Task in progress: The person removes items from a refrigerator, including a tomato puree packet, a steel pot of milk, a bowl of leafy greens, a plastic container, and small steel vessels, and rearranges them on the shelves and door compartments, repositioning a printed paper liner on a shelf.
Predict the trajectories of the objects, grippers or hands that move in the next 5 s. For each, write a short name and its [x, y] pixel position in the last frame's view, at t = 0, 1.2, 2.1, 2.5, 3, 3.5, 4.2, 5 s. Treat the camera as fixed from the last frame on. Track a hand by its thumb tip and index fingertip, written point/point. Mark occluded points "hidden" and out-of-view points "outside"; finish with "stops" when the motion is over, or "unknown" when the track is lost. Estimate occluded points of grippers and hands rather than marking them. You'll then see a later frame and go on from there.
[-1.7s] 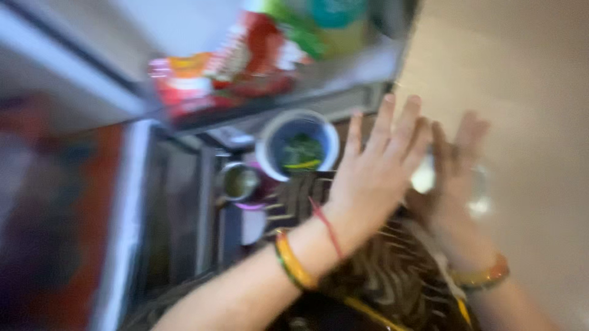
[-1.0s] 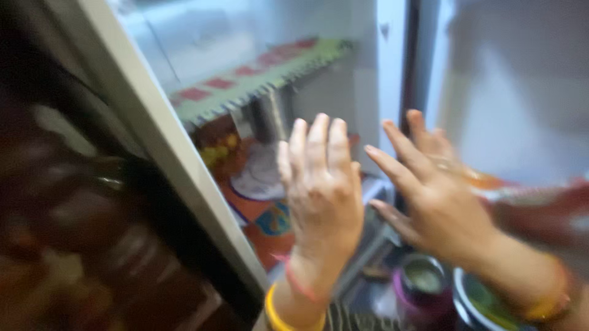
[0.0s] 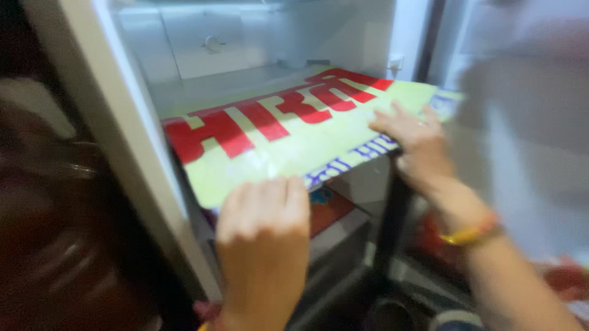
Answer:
yellow shelf liner with red lettering: [294, 129] [347, 208] [366, 199] [307, 159] [289, 145] [322, 127] [298, 130] [266, 80]
left hand: [294, 212]/[289, 203] [269, 254]/[258, 258] [272, 161]/[267, 140] [265, 148]/[251, 120] [251, 143]/[236, 121] [256, 102]/[233, 72] [283, 92]/[261, 84] [279, 87]/[271, 87]
right hand: [400, 146]/[371, 122] [431, 171]/[436, 139] [429, 130]/[446, 107] [433, 156]/[438, 135] [392, 144]/[389, 130] [425, 130]/[418, 105] [396, 142]/[386, 119] [331, 163]/[344, 117]

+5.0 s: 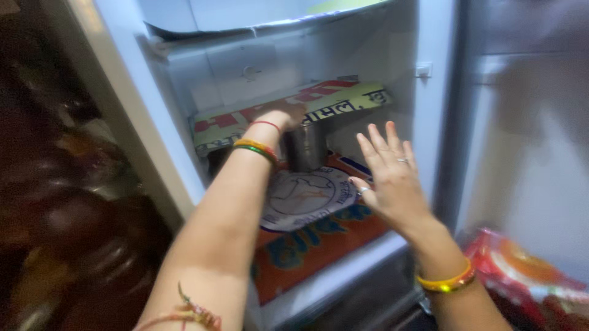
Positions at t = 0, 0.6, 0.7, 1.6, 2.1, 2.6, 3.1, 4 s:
yellow shelf liner with red lettering: [290, 104] [266, 110] stops
white and purple shelf liner with black back: [271, 22] [271, 22] [271, 22] [242, 111] [358, 249] [337, 199] outside [277, 7]
left hand: [303, 108]/[297, 109] [309, 81]/[312, 76] [308, 35]/[308, 8] [336, 187]/[340, 147] [283, 195]/[286, 179] [266, 119]/[270, 120] unknown
right hand: [352, 182]/[360, 135] [350, 182]/[359, 132] [350, 184]/[359, 132] [434, 161]/[431, 124] [463, 213]/[490, 166] [472, 172]/[465, 132] outside outside

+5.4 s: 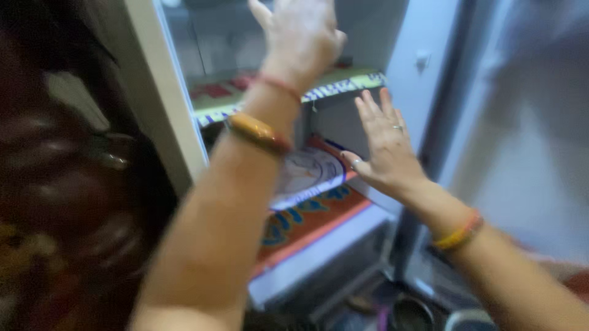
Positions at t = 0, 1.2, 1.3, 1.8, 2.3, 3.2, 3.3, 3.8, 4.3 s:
small steel pot: [412, 314] outside outside outside [414, 312] [306, 127] [270, 105] [180, 89] [185, 92]
left hand: [345, 48]/[336, 11] outside/[398, 329] outside/[392, 329] outside [395, 286]/[396, 285] [331, 210]/[277, 149] [312, 188]/[253, 130] [240, 166]/[194, 126] [257, 162]/[210, 132]
right hand: [347, 157]/[362, 98] outside outside outside/[425, 329] outside/[431, 290] [326, 156]/[360, 118] [298, 131]/[334, 93] [199, 103]/[241, 55] [215, 108]/[241, 70]

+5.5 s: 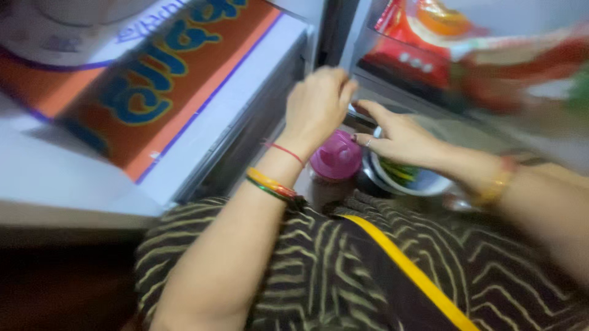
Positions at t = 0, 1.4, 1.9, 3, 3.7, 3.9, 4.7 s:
white plastic basket of greens: [411, 161] [332, 135] [188, 82] [157, 102] stops
plastic container with pink lid: [335, 158] [335, 158] [335, 158] [331, 159] [326, 156] [323, 146] [265, 57]
left hand: [353, 84]/[340, 89] [302, 107]/[290, 94] [208, 80]/[164, 57] [323, 177]/[311, 168] [315, 164]/[310, 163] [311, 148]/[292, 142] [193, 1]/outside
right hand: [357, 140]/[358, 101] [366, 151]/[360, 148] [239, 91]/[238, 99] [339, 163]/[345, 126] [331, 159]/[343, 135] [329, 148]/[342, 127] [319, 69]/outside

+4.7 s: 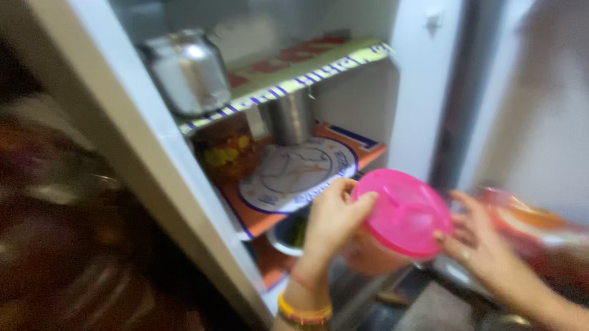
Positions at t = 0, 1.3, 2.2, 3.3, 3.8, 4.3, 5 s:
plastic container with pink lid: [396, 221] [257, 161] [255, 188] stops
large steel pot with plate lid: outside outside outside outside outside [420, 292] [352, 135]
left hand: [373, 196]/[356, 189] [279, 161]/[221, 163] [421, 227]/[386, 195] outside outside [369, 239]/[366, 240] [311, 132]/[292, 118]
right hand: [431, 233]/[451, 197] [267, 166]/[277, 141] [397, 267]/[410, 213] outside outside [477, 296]/[470, 290] [377, 106]/[376, 108]

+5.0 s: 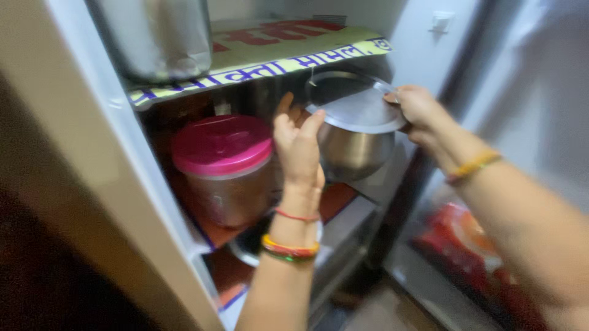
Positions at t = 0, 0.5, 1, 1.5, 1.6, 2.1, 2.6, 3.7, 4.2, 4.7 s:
large steel pot with plate lid: [354, 124] [325, 115] [319, 115] [328, 115] stops
left hand: [320, 112]/[296, 91] [319, 120]/[285, 94] [316, 124]/[281, 99] [367, 142]/[330, 116] [385, 156]/[353, 125] [502, 276]/[517, 241] outside/[579, 329] outside outside outside/[541, 322]
right hand: [386, 96]/[384, 98] [356, 92]/[351, 88] [349, 89]/[342, 87] [379, 130]/[400, 103] [398, 164]/[422, 125] [554, 330]/[575, 282] outside outside outside outside

